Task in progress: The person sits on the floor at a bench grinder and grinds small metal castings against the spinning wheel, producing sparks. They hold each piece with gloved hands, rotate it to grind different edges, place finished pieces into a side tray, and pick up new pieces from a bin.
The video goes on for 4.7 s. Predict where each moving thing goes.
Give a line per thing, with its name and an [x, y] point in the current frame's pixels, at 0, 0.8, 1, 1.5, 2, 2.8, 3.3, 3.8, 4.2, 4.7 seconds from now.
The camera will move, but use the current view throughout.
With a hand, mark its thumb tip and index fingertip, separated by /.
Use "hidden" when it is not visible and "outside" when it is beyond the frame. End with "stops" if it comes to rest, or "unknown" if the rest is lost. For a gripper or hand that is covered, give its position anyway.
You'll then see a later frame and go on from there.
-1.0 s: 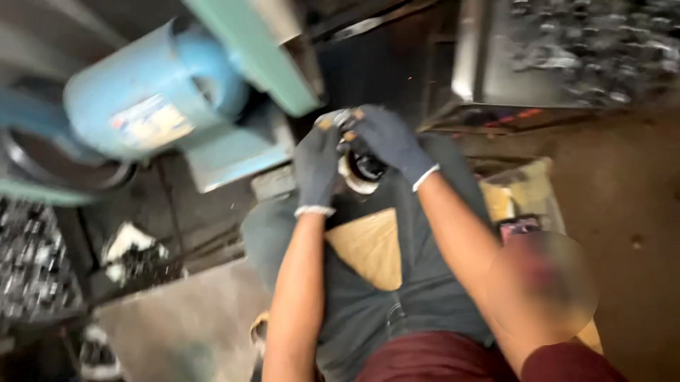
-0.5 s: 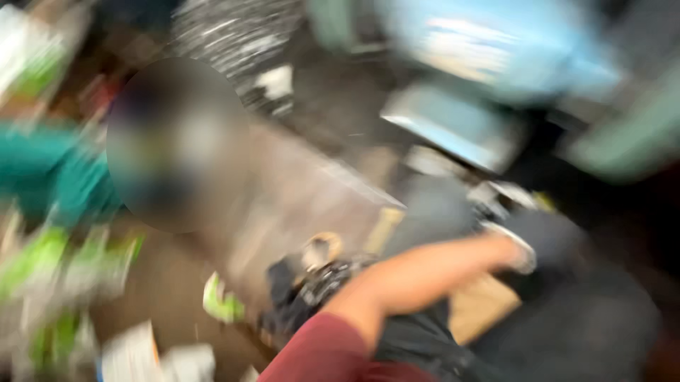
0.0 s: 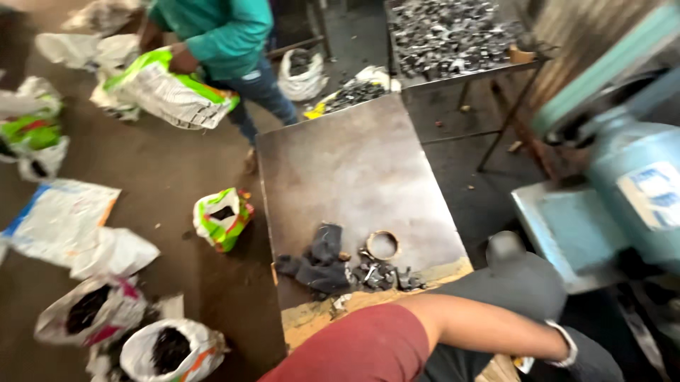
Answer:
small forked metal casting: hidden outside outside outside outside [651, 371] hidden hidden hidden hidden
left hand: outside outside/[611, 373] [588, 379]/[587, 375] outside [646, 380]/[623, 368] [643, 363]/[626, 357] outside/[603, 377] outside outside outside

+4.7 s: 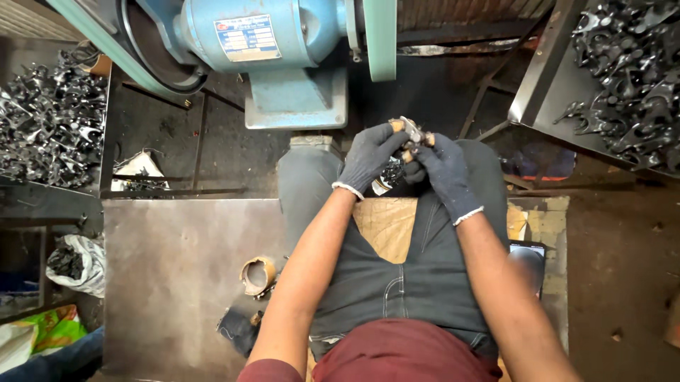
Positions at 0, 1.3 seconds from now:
small forked metal casting: [412, 132] [411, 98]
left hand: [404, 133]/[405, 132] [403, 105]/[401, 109]
right hand: [416, 149]/[413, 145] [420, 111]/[419, 109]

